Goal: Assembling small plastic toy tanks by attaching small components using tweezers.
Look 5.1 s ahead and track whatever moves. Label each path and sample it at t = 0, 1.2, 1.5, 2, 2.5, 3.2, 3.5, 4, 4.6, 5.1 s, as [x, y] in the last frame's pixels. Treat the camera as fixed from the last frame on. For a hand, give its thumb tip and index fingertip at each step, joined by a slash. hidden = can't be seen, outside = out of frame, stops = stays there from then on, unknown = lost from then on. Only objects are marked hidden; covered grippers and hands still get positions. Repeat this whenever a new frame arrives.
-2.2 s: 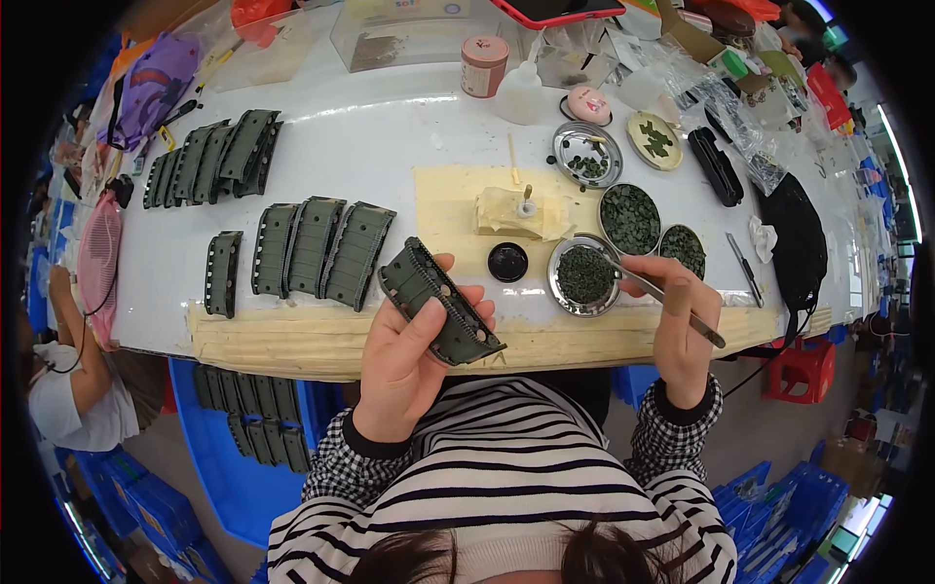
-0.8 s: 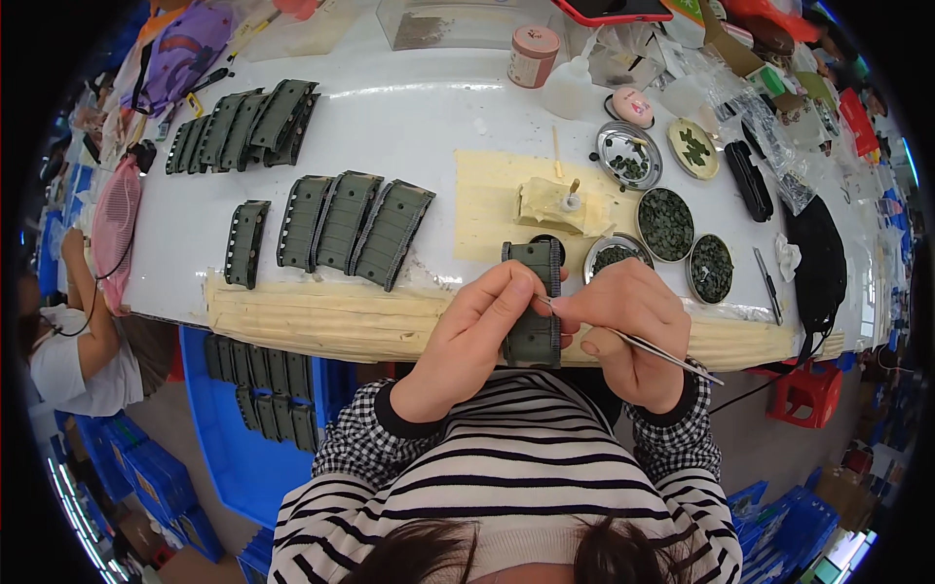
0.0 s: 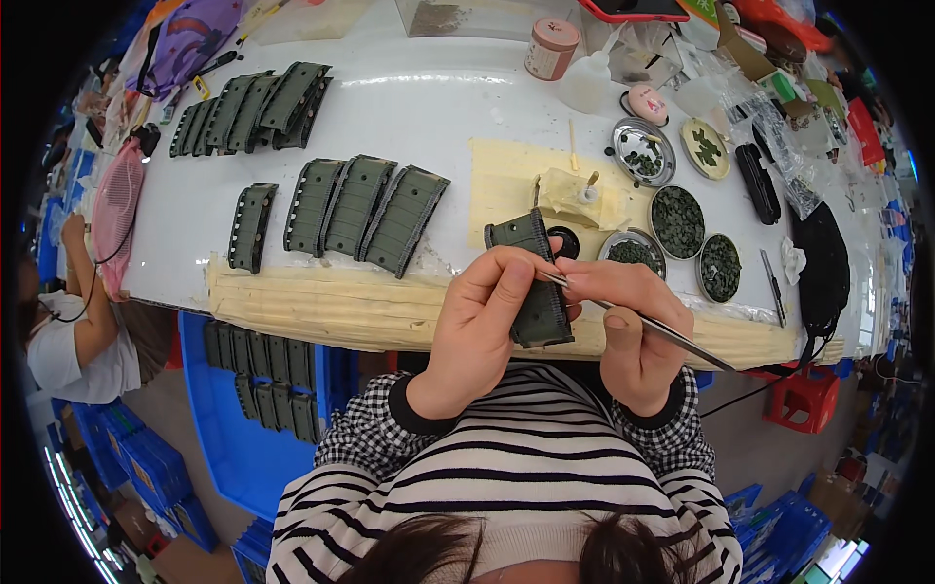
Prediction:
green toy tank hull: [529, 279] [479, 255] [474, 264] [467, 263] [492, 266] stops
metal tweezers: [643, 321] [648, 285] [632, 282] [658, 300] [639, 353] [634, 342] [632, 342] [631, 342] [624, 354] [625, 363]
left hand: [517, 258]/[552, 265] [489, 269]/[440, 191] [491, 282]/[472, 219] [474, 265]/[462, 204] [484, 265]/[462, 199] stops
right hand: [596, 309]/[577, 281] [609, 262]/[598, 252] [590, 262]/[584, 252] [626, 280]/[607, 269] [630, 368]/[588, 317] [614, 340]/[583, 301] [609, 338]/[581, 299] [608, 343]/[581, 300] [577, 334]/[573, 308] [582, 354]/[579, 319]

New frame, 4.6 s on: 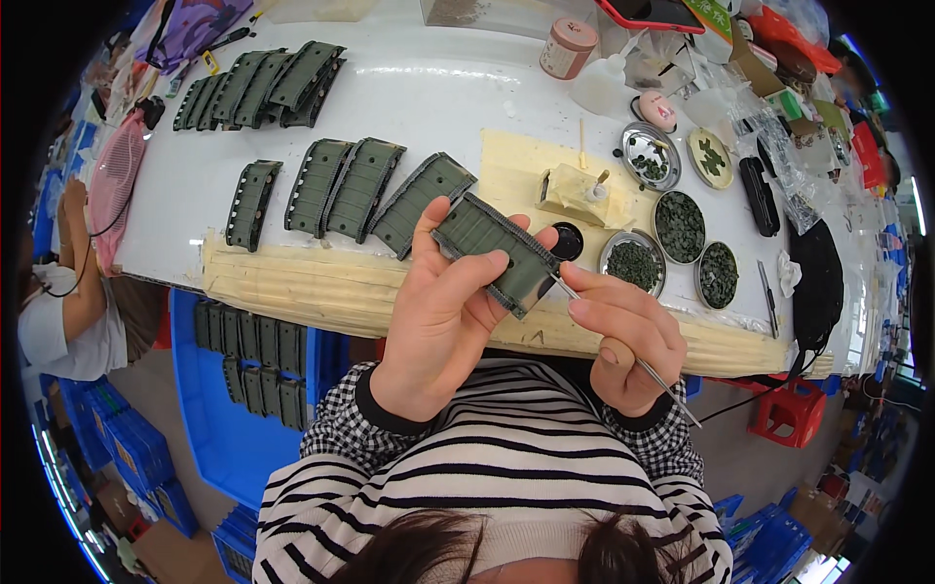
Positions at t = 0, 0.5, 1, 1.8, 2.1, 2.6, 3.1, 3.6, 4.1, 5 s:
green toy tank hull: [497, 254] [500, 255] [495, 256] [497, 258] [513, 252] [468, 194] [519, 256] [537, 253] [495, 239] [494, 254]
metal tweezers: [627, 350] [628, 359] [621, 362] [625, 367] [664, 343] [673, 360] [613, 307] [628, 295] [658, 374] [637, 370]
left hand: [494, 254]/[463, 197] [495, 258]/[469, 193] [492, 258]/[457, 191] [493, 260]/[465, 196] [482, 245]/[481, 177] [432, 196]/[457, 145] [492, 262]/[521, 208] [463, 236]/[521, 210] [430, 232]/[485, 197] [435, 253]/[487, 215]
right hand: [580, 328]/[579, 301] [585, 348]/[585, 312] [574, 347]/[576, 311] [587, 343]/[580, 307] [660, 360]/[621, 304] [634, 388]/[634, 322] [545, 287]/[584, 285] [555, 277]/[604, 260] [583, 354]/[615, 304] [585, 331]/[593, 300]

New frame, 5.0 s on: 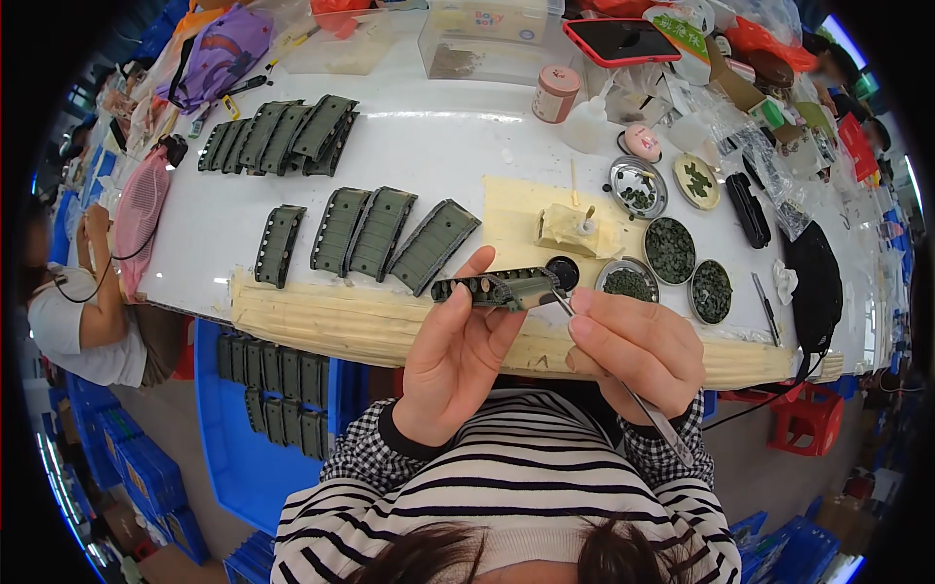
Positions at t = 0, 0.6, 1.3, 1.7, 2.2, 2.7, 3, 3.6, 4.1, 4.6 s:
metal tweezers: [624, 378] [628, 381] [620, 384] [616, 387] [630, 402] [621, 390] [612, 389] stops
left hand: [445, 288]/[490, 253] [440, 290]/[492, 250] [446, 290]/[490, 252] [451, 289]/[493, 253] [434, 300]/[467, 197] [449, 317]/[467, 196] [456, 321]/[467, 204] [458, 297]/[462, 210] [464, 294]/[473, 214] [471, 297]/[473, 215]
right hand: [577, 348]/[579, 319] [563, 360]/[582, 319] [564, 351]/[573, 320] [561, 356]/[572, 322] [562, 398]/[581, 356] [569, 407]/[587, 346] [557, 402]/[576, 339] [554, 401]/[573, 341] [554, 395]/[573, 338] [573, 367]/[578, 334]

